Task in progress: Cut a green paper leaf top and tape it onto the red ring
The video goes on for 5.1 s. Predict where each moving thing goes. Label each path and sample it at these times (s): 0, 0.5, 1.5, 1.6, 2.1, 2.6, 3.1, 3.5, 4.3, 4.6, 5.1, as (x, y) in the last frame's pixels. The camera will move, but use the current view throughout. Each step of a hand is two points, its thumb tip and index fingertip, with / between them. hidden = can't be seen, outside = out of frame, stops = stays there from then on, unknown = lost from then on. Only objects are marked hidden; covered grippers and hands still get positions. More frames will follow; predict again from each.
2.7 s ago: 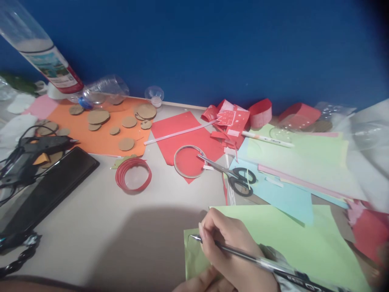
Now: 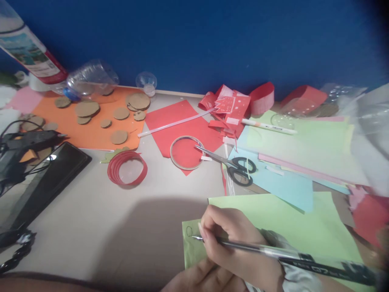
black and clear gel pen: (266, 251) (260, 255) (262, 249) (264, 246) (263, 245) (260, 247) (259, 250) (262, 248) (264, 249) (262, 249) (277, 254)
left hand: outside/(235, 277) (219, 281)/(235, 276) (233, 288)/(242, 270) (236, 290)/(244, 271) (234, 291)/(252, 281) outside/(253, 284) outside/(247, 284) outside/(249, 284) outside/(248, 287) stops
right hand: (205, 227)/(213, 237) (201, 229)/(210, 239) (203, 219)/(211, 232) (203, 218)/(211, 231) (203, 216)/(212, 231) (199, 221)/(209, 232) (199, 227)/(208, 236) (202, 225)/(211, 237) (202, 222)/(212, 236) (202, 225)/(212, 237) (211, 219)/(223, 232)

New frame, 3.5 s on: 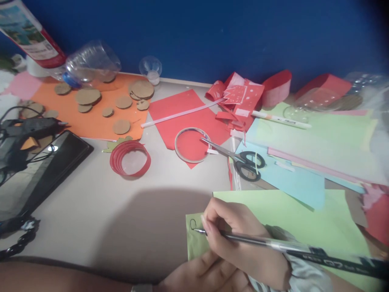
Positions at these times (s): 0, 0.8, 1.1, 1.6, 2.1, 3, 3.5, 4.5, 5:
black and clear gel pen: (272, 244) (274, 245) (272, 246) (288, 251) (288, 245) (271, 246) (271, 245) (272, 247) (271, 251)
left hand: (240, 289)/(252, 278) outside/(250, 280) outside/(251, 277) (238, 290)/(248, 278) (237, 286)/(250, 279) (241, 288)/(241, 282) stops
right hand: (207, 219)/(217, 231) (207, 216)/(217, 231) (207, 219)/(217, 231) (216, 213)/(229, 227) (216, 212)/(229, 226) (202, 214)/(213, 227) (202, 213)/(215, 226) (201, 215)/(214, 229) (206, 218)/(214, 232)

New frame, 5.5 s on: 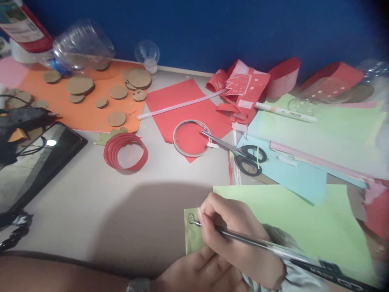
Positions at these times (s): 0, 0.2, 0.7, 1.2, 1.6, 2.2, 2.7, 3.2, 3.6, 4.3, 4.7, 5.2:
black and clear gel pen: (269, 246) (271, 245) (272, 245) (271, 241) (273, 241) (275, 245) (273, 244) (275, 253) (272, 249) (273, 246) stops
left hand: (232, 284)/(239, 275) (234, 282)/(239, 275) (233, 282)/(238, 273) (237, 286)/(245, 275) (237, 287)/(246, 276) (237, 285)/(241, 276) (237, 285)/(241, 277) (231, 282)/(244, 274) (243, 288)/(254, 277) (239, 288)/(243, 280) (236, 289)/(243, 279) (238, 283)/(249, 279)
right hand: (204, 212)/(211, 226) (203, 212)/(213, 227) (205, 214)/(215, 227) (202, 207)/(214, 222) (203, 208)/(214, 224) (205, 210)/(214, 224) (203, 207)/(216, 223) (209, 217)/(219, 230) (207, 215)/(214, 228) (205, 212)/(214, 227) (206, 215)/(215, 228) (209, 210)/(216, 215)

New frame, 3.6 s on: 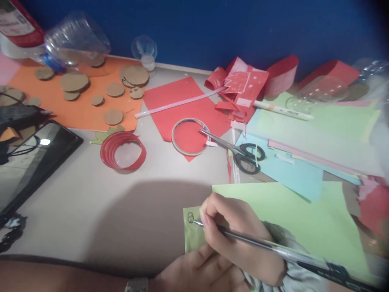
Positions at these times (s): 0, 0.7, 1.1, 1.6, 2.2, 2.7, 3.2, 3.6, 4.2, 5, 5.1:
black and clear gel pen: (271, 247) (272, 243) (272, 244) (270, 244) (283, 243) (285, 240) (287, 236) (284, 238) (290, 243) stops
left hand: (242, 285)/(253, 274) (238, 285)/(242, 276) (235, 286)/(242, 276) (237, 280)/(248, 275) (236, 283)/(246, 276) (238, 282)/(248, 275) (237, 284)/(248, 277) (236, 283)/(246, 274) stops
right hand: (207, 213)/(213, 226) (204, 211)/(214, 225) (205, 213)/(214, 226) (208, 209)/(215, 213) (214, 203)/(223, 219) (212, 206)/(225, 220) (212, 210)/(223, 222) (213, 205)/(229, 218) (216, 205)/(229, 219) stops

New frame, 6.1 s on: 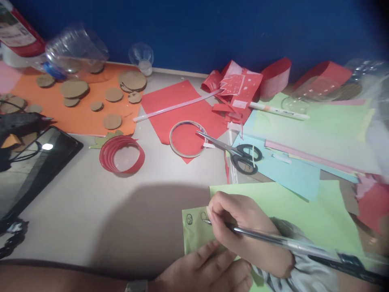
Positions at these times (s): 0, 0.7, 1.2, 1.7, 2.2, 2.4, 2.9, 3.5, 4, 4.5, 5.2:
right hand: (213, 211)/(222, 223) (214, 208)/(226, 222) (210, 202)/(224, 217) (208, 204)/(222, 219) (213, 200)/(226, 216) (212, 201)/(225, 216) (215, 202)/(226, 218) (215, 203)/(228, 219) (212, 209)/(221, 222) (215, 207)/(226, 222) (212, 209)/(222, 221)

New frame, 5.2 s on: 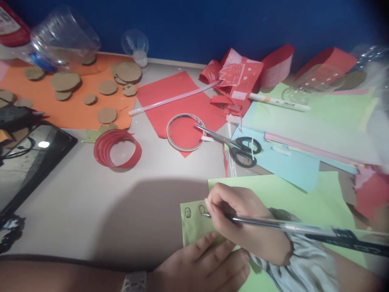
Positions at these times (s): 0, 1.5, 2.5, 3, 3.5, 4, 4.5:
black and clear gel pen: (282, 226) (282, 226) (270, 236) (279, 222) stops
left hand: (231, 277)/(245, 267) (232, 278)/(246, 267) (233, 267)/(244, 261) (234, 265)/(243, 259) (235, 268)/(241, 261) (233, 268)/(242, 262) (231, 271)/(241, 265)
right hand: (210, 202)/(220, 213) (213, 197)/(226, 213) (202, 203)/(210, 208) (207, 197)/(222, 210) (208, 196)/(227, 210) (210, 201)/(225, 211) (211, 200)/(226, 211)

